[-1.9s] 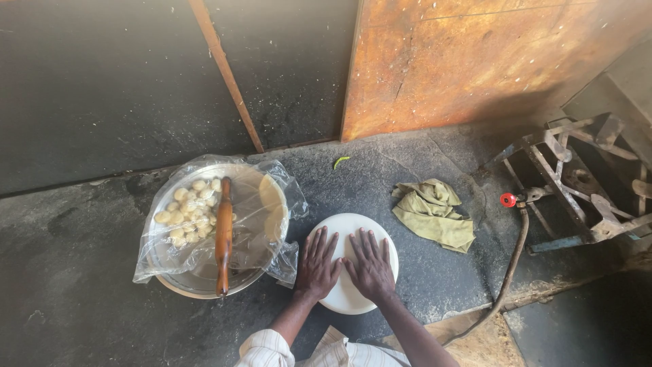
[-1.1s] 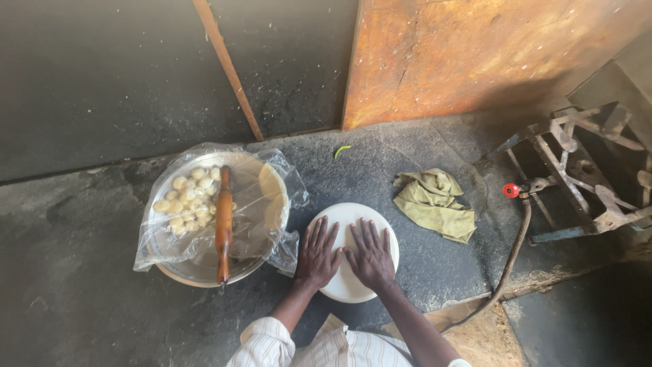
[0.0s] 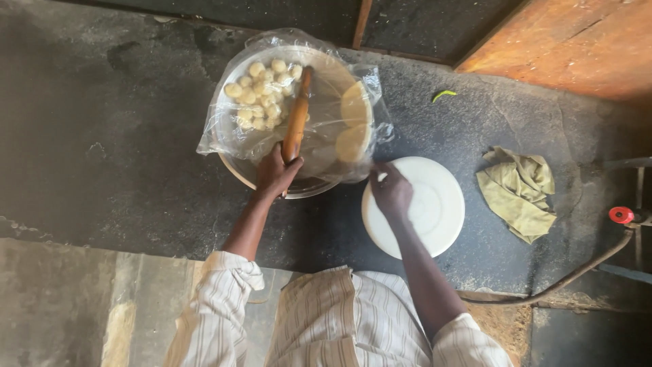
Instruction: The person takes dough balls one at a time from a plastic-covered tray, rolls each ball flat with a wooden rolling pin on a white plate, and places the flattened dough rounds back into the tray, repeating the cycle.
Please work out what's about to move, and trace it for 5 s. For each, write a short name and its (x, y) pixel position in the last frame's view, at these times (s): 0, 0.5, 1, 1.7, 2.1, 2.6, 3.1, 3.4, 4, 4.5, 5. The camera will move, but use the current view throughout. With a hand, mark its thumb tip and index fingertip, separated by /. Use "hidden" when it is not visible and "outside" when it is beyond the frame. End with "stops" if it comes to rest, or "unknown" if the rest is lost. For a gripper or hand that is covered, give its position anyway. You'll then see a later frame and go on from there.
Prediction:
wooden rolling pin: (296, 124) (96, 106) (211, 130) (247, 128) (241, 126) (234, 112) (230, 113) (223, 105) (379, 203) (421, 195) (417, 203)
clear plastic sheet: (293, 108) (240, 105) (231, 111) stops
piece of pale dough: (295, 71) (295, 71) (295, 71) (298, 69) (300, 74) (421, 191) (427, 193) (431, 194) (438, 196) stops
left hand: (305, 157)/(290, 142) (181, 176)/(158, 141) (224, 172)/(213, 156) (246, 171)/(228, 144) (244, 158)/(223, 139) (240, 159)/(221, 140) (237, 156)/(220, 145) (231, 160)/(224, 147) (353, 220)/(347, 195) (415, 182)/(416, 149) (406, 204)/(403, 178)
right hand: (373, 174)/(378, 167) (201, 172)/(189, 154) (287, 127)/(291, 109) (290, 74)/(289, 53) (306, 67)/(299, 58) (414, 192)/(420, 181) (394, 204)/(417, 185) (387, 200)/(410, 179) (460, 184)/(447, 170) (468, 185)/(474, 170) (464, 192)/(469, 179)

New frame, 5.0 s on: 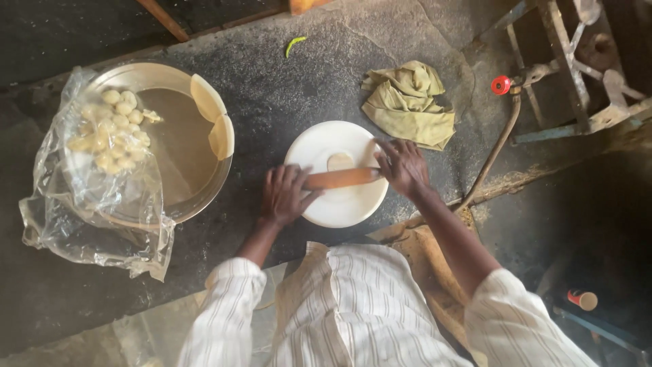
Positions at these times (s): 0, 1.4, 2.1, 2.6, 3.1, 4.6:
wooden rolling pin: (337, 179) (337, 190) (337, 227) (335, 177) (335, 187) (347, 237)
piece of pale dough: (340, 164) (340, 164) (338, 189) (339, 171) (339, 171) (333, 188)
left hand: (322, 190)/(309, 164) (313, 193)/(299, 172) (309, 237)/(298, 216) (310, 181)/(292, 162) (302, 191)/(286, 179) (323, 249)/(313, 225)
right hand: (374, 149)/(376, 132) (394, 165)/(389, 155) (345, 182)/(347, 170) (382, 146)/(383, 139) (389, 164)/(383, 151) (340, 174)/(341, 171)

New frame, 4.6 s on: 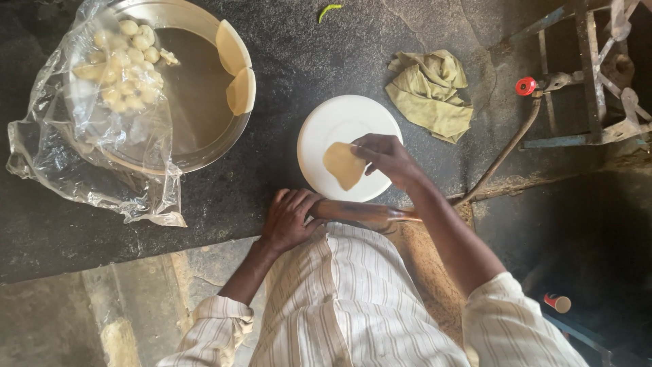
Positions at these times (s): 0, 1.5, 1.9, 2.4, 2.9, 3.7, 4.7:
wooden rolling pin: (351, 213) (347, 148) (350, 157) (356, 145) (347, 161) (342, 185) (345, 219)
piece of pale dough: (344, 164) (353, 146) (353, 146) (353, 146) (353, 146) (354, 149) (341, 162)
left hand: (326, 222)/(320, 197) (327, 167)/(308, 152) (306, 141)/(298, 142) (330, 85)/(318, 90) (319, 115)/(308, 117) (320, 185)/(323, 161) (312, 219)/(312, 192)
right hand: (354, 150)/(354, 148) (390, 103)/(393, 109) (404, 133)/(400, 127) (419, 141)/(415, 137) (405, 177)/(410, 165) (368, 137)/(371, 130) (367, 148)/(359, 146)

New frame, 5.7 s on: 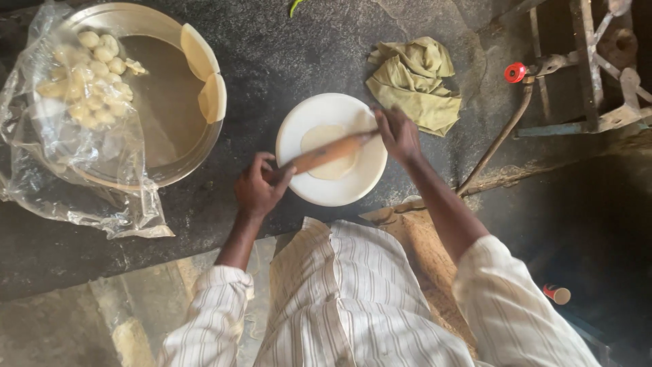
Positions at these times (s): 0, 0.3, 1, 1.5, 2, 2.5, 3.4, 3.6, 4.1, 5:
wooden rolling pin: (326, 154) (335, 168) (328, 146) (327, 155) (301, 180) (117, 105) (79, 107) (64, 107) (68, 122) (68, 122)
piece of pale dough: (329, 152) (329, 152) (329, 152) (329, 152) (326, 146) (301, 158) (200, 135) stops
piece of pale dough: hidden hidden hidden hidden hidden hidden (105, 51) (108, 55) (139, 81) (210, 139)
left hand: (293, 173)/(274, 163) (298, 182)/(285, 183) (293, 97)/(280, 103) (285, 119)/(276, 127) (284, 189)/(275, 164) (139, 146)/(101, 143) (98, 155)/(74, 141) (77, 147)/(65, 135) (114, 85)/(164, 59) (131, 100)/(198, 61)
right hand: (376, 114)/(374, 109) (392, 145)/(385, 132) (399, 136)/(393, 128) (394, 165)/(395, 150) (346, 129)/(347, 128) (306, 148)/(313, 136) (100, 60)/(90, 40) (103, 61)/(102, 38) (173, 132)/(157, 115) (226, 143)/(206, 123)

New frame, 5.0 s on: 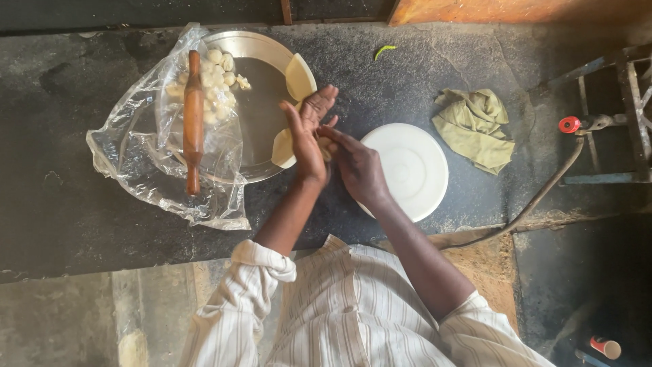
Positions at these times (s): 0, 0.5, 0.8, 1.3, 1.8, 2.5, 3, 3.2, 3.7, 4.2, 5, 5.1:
wooden rolling pin: (194, 121) (194, 121) (194, 121) (194, 121) (194, 121) (194, 121) (196, 121) (191, 125) (187, 118) (400, 188) (404, 175) (402, 181)
piece of pale dough: (326, 148) (332, 163) (345, 164) (344, 160) (343, 160) (346, 170) (409, 187) (407, 184) (403, 177) (400, 170) stops
left hand: (283, 107)/(330, 86) (305, 106)/(349, 83) (308, 109)/(355, 97) (322, 108)/(367, 94) (314, 104)/(368, 102) (322, 114)/(370, 123) (213, 156)/(181, 144) (182, 162)/(159, 154) (194, 153)/(180, 153) (375, 203)/(374, 176) (387, 166)/(382, 129) (387, 169)/(383, 135)
right hand: (335, 154)/(325, 135) (344, 169)/(338, 142) (356, 168)/(343, 151) (357, 173)/(348, 152) (353, 171)/(349, 155) (357, 176)/(351, 152) (400, 189)/(406, 178) (399, 181)/(407, 167) (394, 191)/(403, 170) (461, 164)/(459, 157) (438, 151)/(443, 137) (441, 156)/(442, 143)

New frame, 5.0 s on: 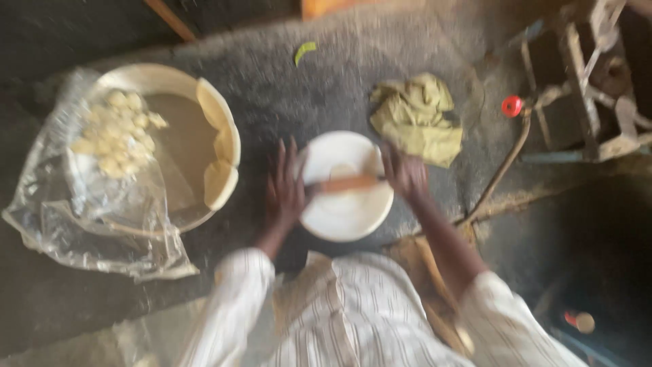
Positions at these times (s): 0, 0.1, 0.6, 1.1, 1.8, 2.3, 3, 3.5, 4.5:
wooden rolling pin: (343, 185) (343, 192) (341, 220) (324, 223) (337, 204) (335, 246) (327, 208) (335, 189) (329, 259)
piece of pale dough: (342, 173) (342, 173) (351, 168) (345, 185) (345, 185) (343, 196) (340, 196) (340, 196) (329, 208)
left hand: (324, 180)/(308, 143) (325, 181)/(314, 147) (316, 219)/(314, 202) (308, 226)/(296, 207) (307, 192)/(293, 173) (311, 241)/(310, 222) (309, 209)/(297, 188) (305, 184)/(292, 172) (299, 256)/(297, 234)
right hand: (380, 149)/(385, 131) (384, 153)/(385, 138) (348, 170)/(349, 160) (373, 184)/(377, 178) (396, 186)/(394, 172) (350, 177)/(353, 174) (386, 179)/(387, 178) (393, 184)/(392, 165) (340, 191)/(342, 183)

